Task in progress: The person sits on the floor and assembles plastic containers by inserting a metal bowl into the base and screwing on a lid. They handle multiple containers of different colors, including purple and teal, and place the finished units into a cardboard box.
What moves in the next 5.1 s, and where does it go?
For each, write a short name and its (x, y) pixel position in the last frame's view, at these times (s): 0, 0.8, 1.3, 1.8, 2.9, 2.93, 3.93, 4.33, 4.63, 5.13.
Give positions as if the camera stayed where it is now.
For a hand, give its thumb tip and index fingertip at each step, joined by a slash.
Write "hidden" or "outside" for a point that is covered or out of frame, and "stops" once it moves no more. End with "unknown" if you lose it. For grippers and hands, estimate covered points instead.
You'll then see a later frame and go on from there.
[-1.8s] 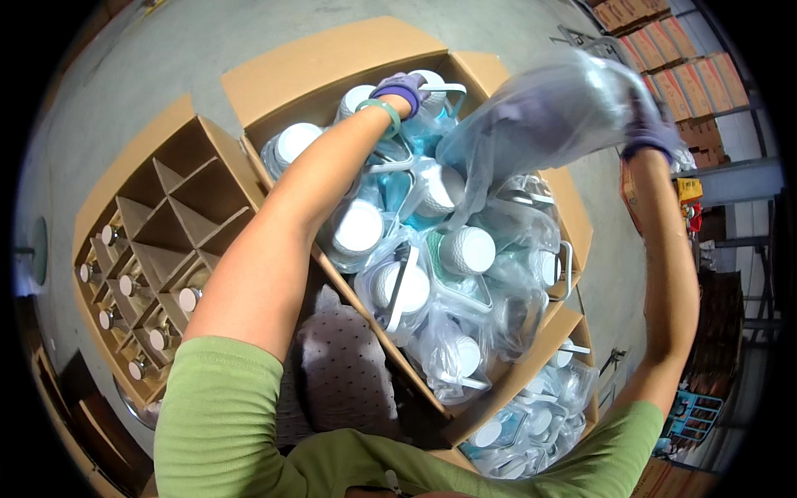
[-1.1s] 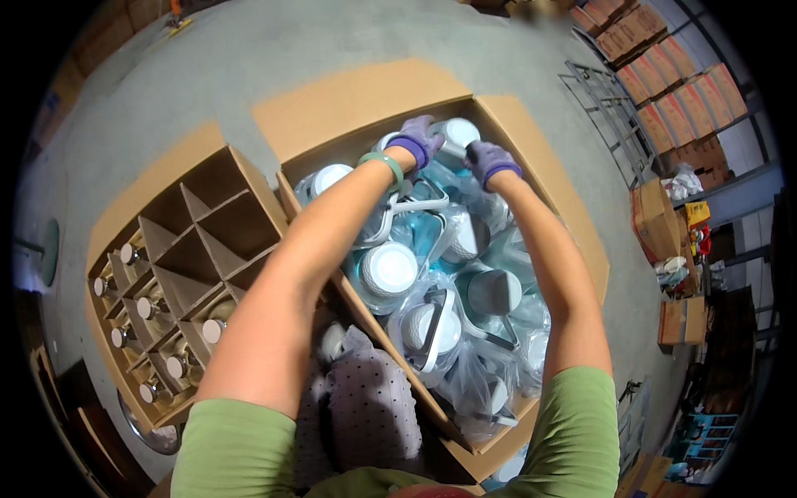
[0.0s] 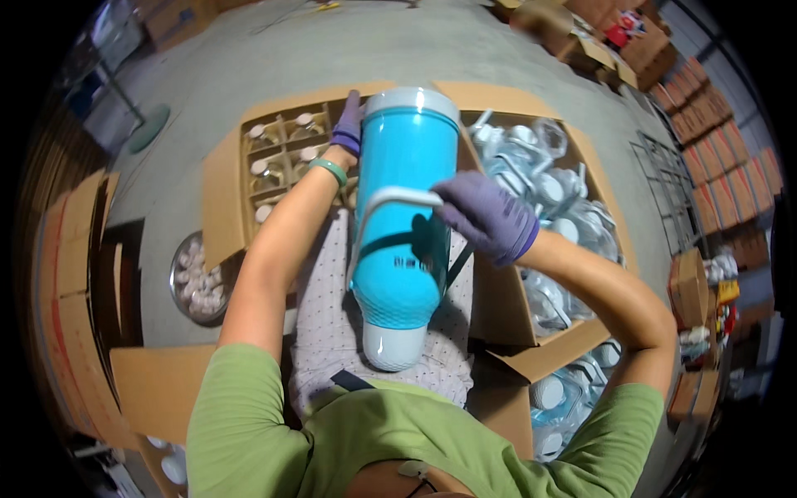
teal thermos shell with handle: (403, 224) (435, 271) (427, 275) (399, 288) (399, 288) (399, 288) (387, 253) (416, 226) stops
gray round thermos base lid: (411, 102) (426, 138) (420, 138) (405, 176) hidden hidden (419, 161) (422, 84) (436, 62) (414, 92)
silver glass thermos liner: (306, 128) (306, 128) (306, 128) (303, 140) (416, 79) (423, 88) (407, 193) (421, 195) stops
left hand: (356, 92)/(393, 106) (402, 140)/(402, 96) (403, 143)/(405, 94) (309, 144)/(304, 127) (377, 99)/(356, 49) (376, 104)/(353, 56) (370, 155)/(397, 139) (403, 77)/(409, 95) (423, 103)/(419, 55) (329, 57)/(370, 48)
right hand: (437, 215)/(435, 198) (445, 146)/(445, 113) (444, 131)/(428, 119) (437, 157)/(438, 158) (445, 92)/(409, 84) (445, 101)/(413, 90) (438, 159)/(432, 168) (423, 116)/(441, 77) (437, 90)/(450, 60) (467, 114)/(452, 88)

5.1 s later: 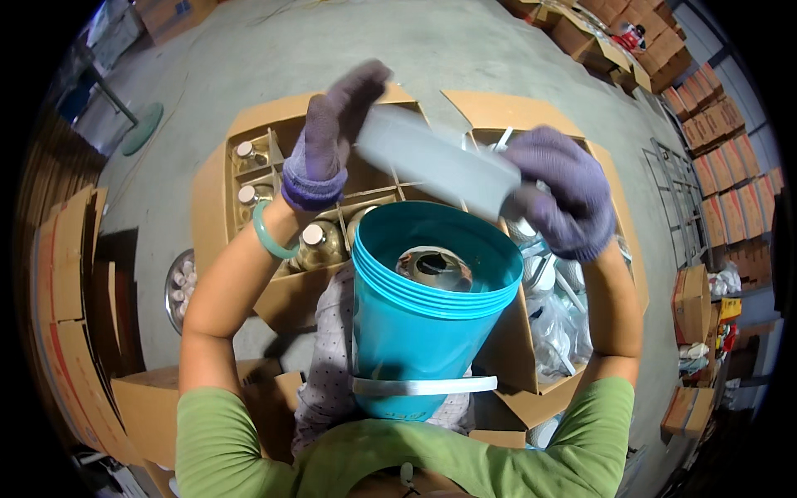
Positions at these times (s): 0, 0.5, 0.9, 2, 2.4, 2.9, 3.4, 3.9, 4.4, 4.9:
teal thermos shell with handle: (426, 317) (420, 336) (422, 330) (410, 340) (413, 329) (416, 322) (422, 339) (405, 348) (413, 404) (436, 325)
gray round thermos base lid: (436, 162) (442, 240) (445, 237) (395, 240) (405, 236) (432, 230) (456, 264) (483, 303) (511, 346) (475, 252)
left hand: (312, 96)/(376, 68) (376, 162)/(437, 170) (397, 201)/(445, 177) (355, 179)/(382, 161) (368, 191)/(395, 160) (427, 210)/(452, 157) (490, 194)/(486, 195) (498, 230)/(492, 216) (423, 357)/(423, 342) (475, 217)/(464, 228)
right hand: (509, 206)/(493, 159) (518, 281)/(478, 244) (513, 218)/(481, 200) (549, 309)/(496, 229) (525, 262)/(492, 218) (497, 244)/(476, 204) (539, 222)/(521, 205) (530, 224)/(531, 210) (513, 365)/(491, 320) (469, 233)/(496, 238)

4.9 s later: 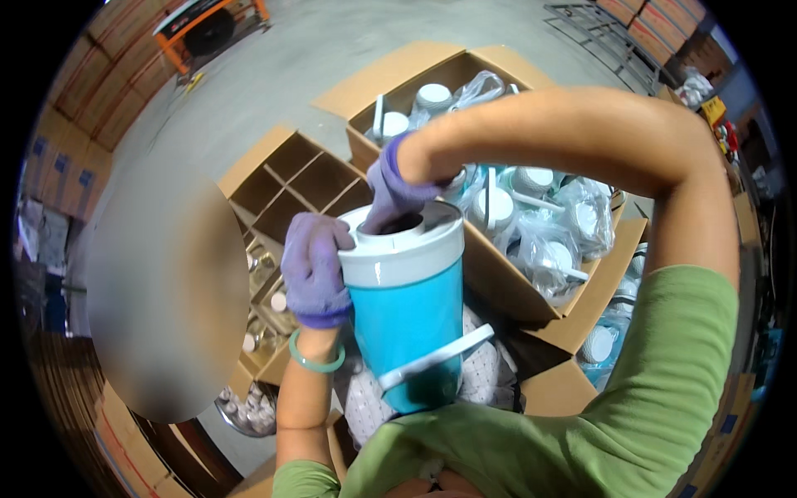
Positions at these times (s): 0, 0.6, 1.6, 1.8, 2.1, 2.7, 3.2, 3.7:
teal thermos shell with handle: (406, 324) (397, 331) (397, 331) (397, 331) (397, 331) (405, 346) (441, 359) (487, 292)
gray round thermos base lid: (398, 239) (372, 238) (372, 238) (372, 238) (372, 238) hidden hidden hidden
clear plastic bag: (479, 91) (486, 86) (425, 137) (413, 203) (330, 215) (477, 363) (577, 360) (609, 326)
left hand: (335, 234)/(340, 245) (300, 161)/(308, 152) (291, 216)/(282, 189) (302, 302)/(278, 274) (353, 385)/(363, 370) (376, 469)/(397, 433) (355, 421)/(340, 337) (455, 375)/(424, 257)
right hand: (371, 233)/(409, 215) (479, 80)/(478, 82) (471, 222)/(456, 205) (495, 286)/(477, 281) (471, 356)/(446, 346) (435, 413)/(446, 401) (480, 367)/(477, 356) (489, 377)/(516, 340)

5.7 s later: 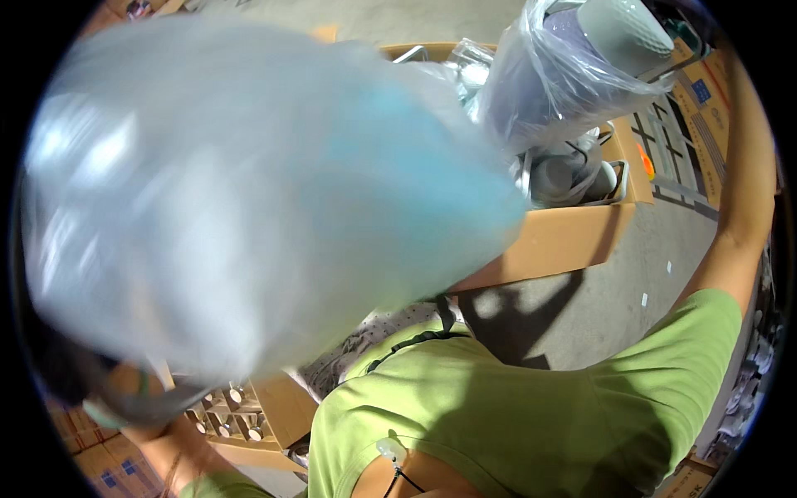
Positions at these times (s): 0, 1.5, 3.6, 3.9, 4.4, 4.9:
teal thermos shell with handle: (361, 187) (422, 129) hidden hidden hidden hidden
clear plastic bag: (249, 199) (425, 166) hidden hidden hidden hidden
purple thermos shell with handle: (579, 68) (571, 69) (89, 401) (130, 463) (147, 466) (137, 470)
clear plastic bag: (548, 93) (538, 99) (168, 308) (168, 398) (231, 378) (271, 332)
left hand: (87, 203)/(106, 135) (391, 12)/(384, 6) (200, 311)/(175, 301) (189, 406)/(177, 401) (227, 388)/(209, 390) (210, 418)/(223, 394)
right hand: outside outside/(615, 3) unknown

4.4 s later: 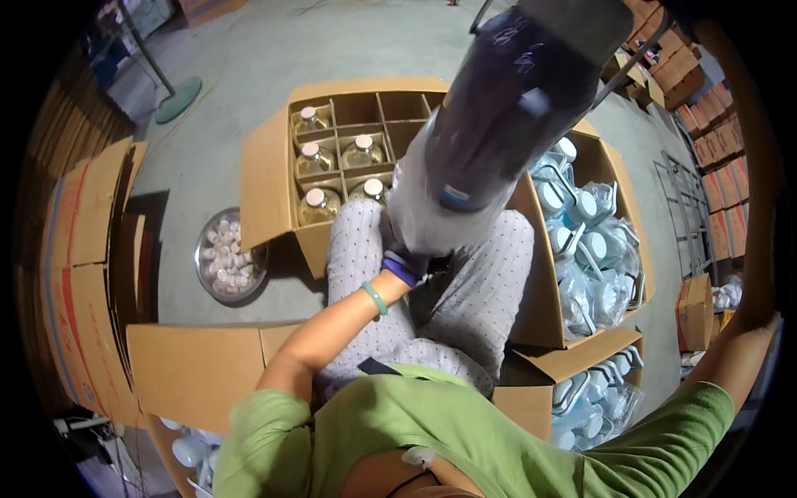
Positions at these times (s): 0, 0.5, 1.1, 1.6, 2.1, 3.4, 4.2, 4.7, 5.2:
purple thermos shell with handle: (504, 112) (627, 183) (479, 243) (506, 224) (515, 218) (524, 211) (524, 211) (507, 217) (498, 229)
clear plastic bag: (436, 212) (507, 288) hidden hidden hidden hidden hidden hidden hidden
gray round thermos base lid: hidden (496, 240) (488, 151) (521, 169) (542, 158) (501, 145) (483, 152) (475, 155) (508, 90)
silver glass thermos liner: (371, 195) (371, 195) (371, 195) (371, 195) hidden (480, 68) (492, 158) (503, 194) (505, 192)
left hand: (471, 234)/(463, 203) (399, 174)/(422, 199) (461, 126)/(466, 141) (480, 133)/(481, 105) (521, 105)/(521, 87) (483, 49)/(482, 18) (450, 132)/(445, 114) (525, 152)/(506, 168) (494, 83)/(496, 89)

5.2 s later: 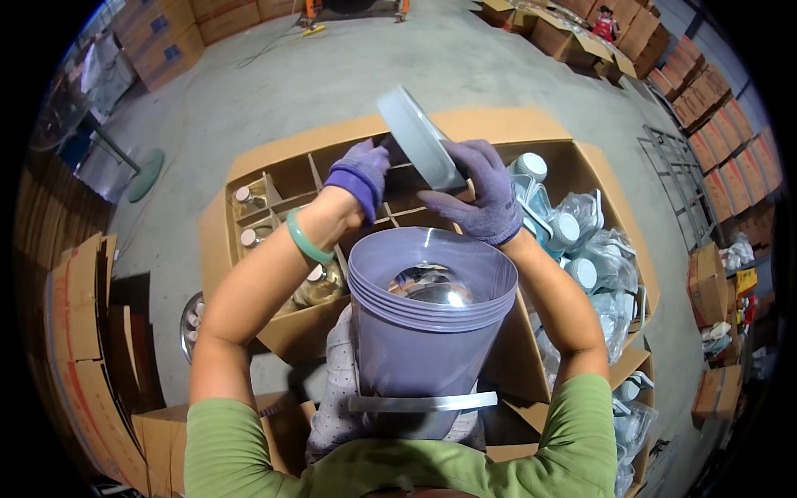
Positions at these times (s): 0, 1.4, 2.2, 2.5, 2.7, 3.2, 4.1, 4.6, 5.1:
purple thermos shell with handle: (423, 336) (428, 364) (431, 366) (429, 365) (434, 357) (436, 371) (420, 360) (408, 373) (413, 367)
gray round thermos base lid: (421, 139) (453, 276) (442, 281) (429, 280) (445, 279) (451, 286) (439, 276) (448, 284) (451, 284)
left hand: (400, 135)/(413, 136) (387, 241)/(432, 235) (409, 342)/(422, 256) (383, 227)/(427, 227) (387, 234)/(433, 234) (430, 349)/(444, 248) (352, 232)/(397, 246) (430, 381)/(373, 226) (423, 333)/(410, 274)
right hand: (429, 195)/(444, 142) (538, 294)/(475, 267) (455, 339)/(452, 257) (462, 363)/(451, 266) (530, 290)/(477, 256) (466, 344)/(476, 241) (514, 281)/(478, 245) (481, 360)/(485, 243) (470, 334)/(484, 268)

